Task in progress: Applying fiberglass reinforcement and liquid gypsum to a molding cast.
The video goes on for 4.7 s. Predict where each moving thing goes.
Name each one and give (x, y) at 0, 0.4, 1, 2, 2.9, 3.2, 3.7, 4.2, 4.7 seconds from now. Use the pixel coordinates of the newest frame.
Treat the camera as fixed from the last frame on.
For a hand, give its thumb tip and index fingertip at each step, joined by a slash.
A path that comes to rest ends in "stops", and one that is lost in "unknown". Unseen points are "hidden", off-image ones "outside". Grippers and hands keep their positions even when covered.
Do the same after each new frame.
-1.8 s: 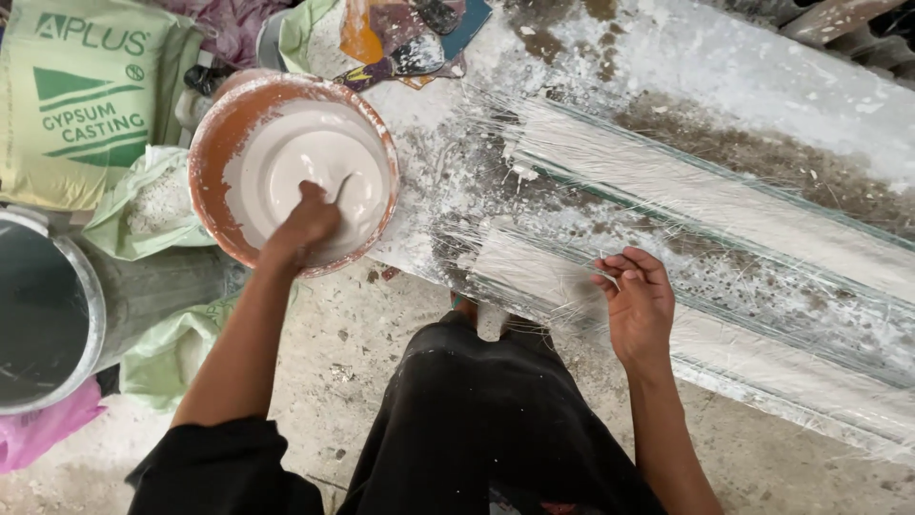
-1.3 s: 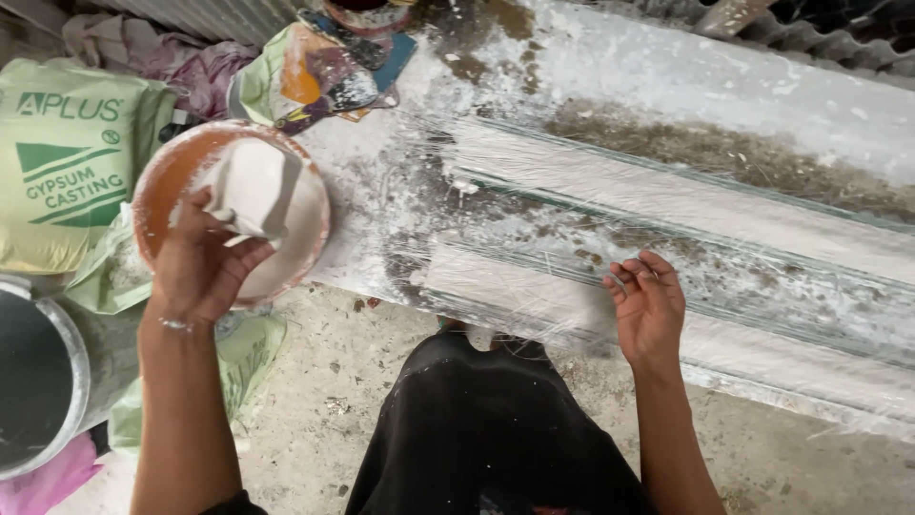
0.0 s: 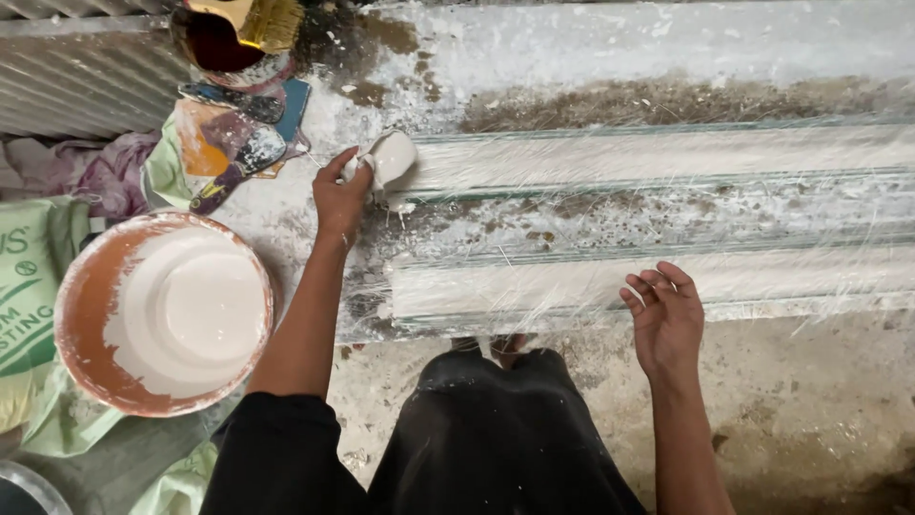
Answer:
small plaster-coated plastic scoop: (389, 159) (400, 159) (540, 121) outside outside outside outside outside outside
left hand: (366, 168)/(357, 152) (385, 162)/(372, 141) (529, 127)/(514, 99) outside outside outside outside outside outside
right hand: (661, 288)/(662, 273) (672, 293)/(674, 277) (808, 260)/(809, 245) outside outside outside outside outside outside

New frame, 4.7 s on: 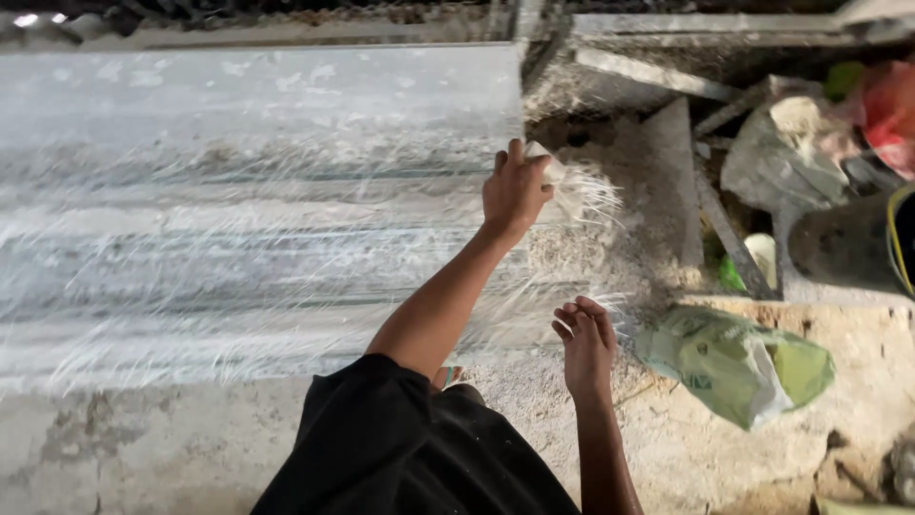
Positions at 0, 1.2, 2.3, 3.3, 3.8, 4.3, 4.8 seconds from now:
small plaster-coated plastic scoop: (542, 164) outside outside outside outside outside outside
left hand: (549, 190)/(546, 157) outside outside outside outside outside outside
right hand: (584, 313)/(581, 302) (99, 400)/(87, 395) outside outside outside outside outside

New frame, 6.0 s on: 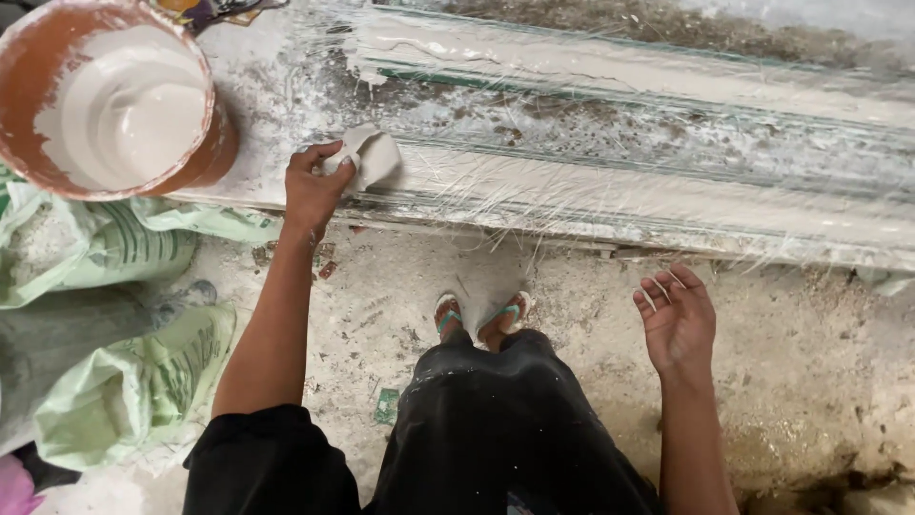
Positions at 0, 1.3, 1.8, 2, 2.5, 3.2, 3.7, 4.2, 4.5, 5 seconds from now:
small plaster-coated plastic scoop: (367, 159) (875, 133) outside outside outside outside outside outside outside outside
left hand: (353, 164)/(343, 149) (816, 146)/(819, 118) outside outside outside outside outside outside outside outside
right hand: (674, 284)/(676, 269) outside outside outside outside outside outside outside outside outside

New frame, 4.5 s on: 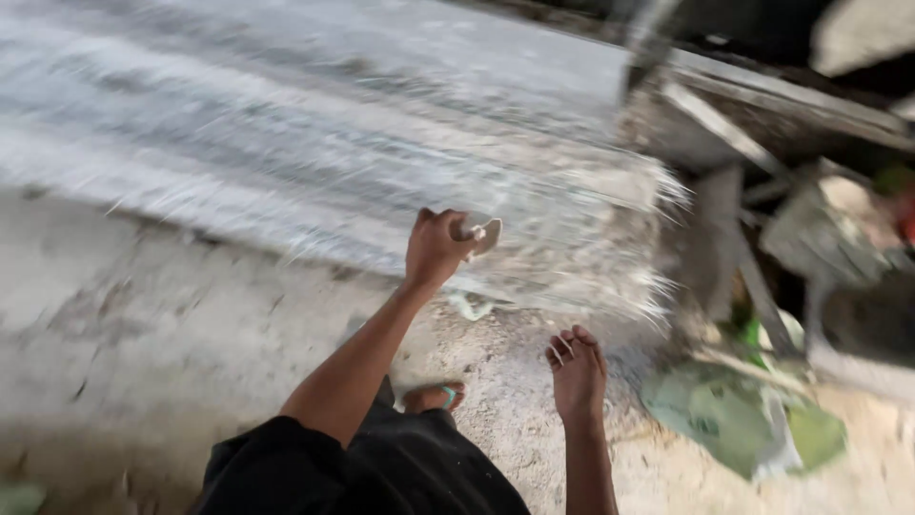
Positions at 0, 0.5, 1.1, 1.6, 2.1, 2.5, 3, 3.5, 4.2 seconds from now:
small plaster-coated plastic scoop: (479, 235) (241, 253) outside outside outside outside outside outside outside
left hand: (476, 241)/(464, 217) (259, 260)/(239, 236) (3, 263)/outside outside outside outside outside outside outside
right hand: (577, 340)/(577, 331) (446, 327)/(443, 315) (191, 278)/(192, 267) (73, 187)/(69, 180) outside outside outside outside outside

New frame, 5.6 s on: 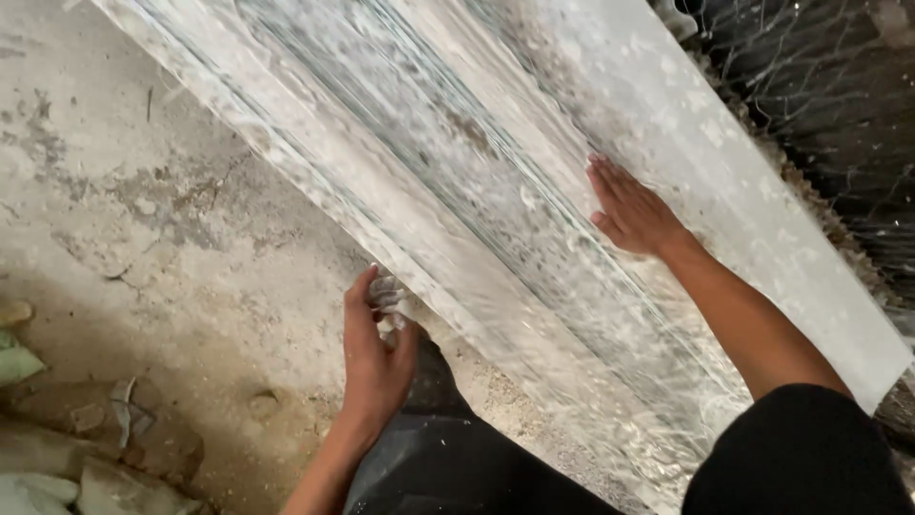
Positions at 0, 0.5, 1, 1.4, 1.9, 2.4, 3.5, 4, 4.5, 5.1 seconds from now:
left hand: (402, 316)/(371, 267) (621, 473)/(599, 429) outside/(805, 501) outside/(817, 498) outside/(797, 504) outside/(651, 475) (218, 211)/(179, 170) (145, 94)/(113, 57) outside outside
right hand: (593, 216)/(592, 169) (766, 346)/(763, 299) (876, 435)/(865, 383) (875, 442)/(886, 398) (811, 405)/(832, 368) (683, 315)/(701, 267) (322, 41)/outside outside outside outside

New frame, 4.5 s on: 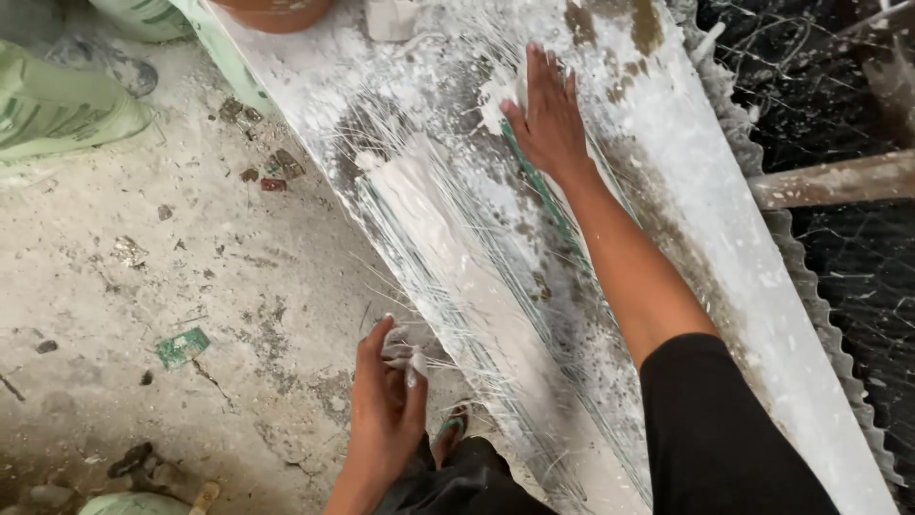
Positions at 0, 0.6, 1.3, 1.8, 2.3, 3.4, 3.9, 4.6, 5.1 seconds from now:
left hand: (417, 373)/(390, 321) (388, 333)/(361, 286) (383, 328)/(352, 281) (384, 340)/(350, 293) (459, 479)/(427, 438) outside outside outside outside
right hand: (504, 103)/(536, 47) (483, 135)/(495, 84) (482, 235)/(496, 177) (371, 194)/(381, 137) (486, 375)/(491, 315) outside outside outside outside

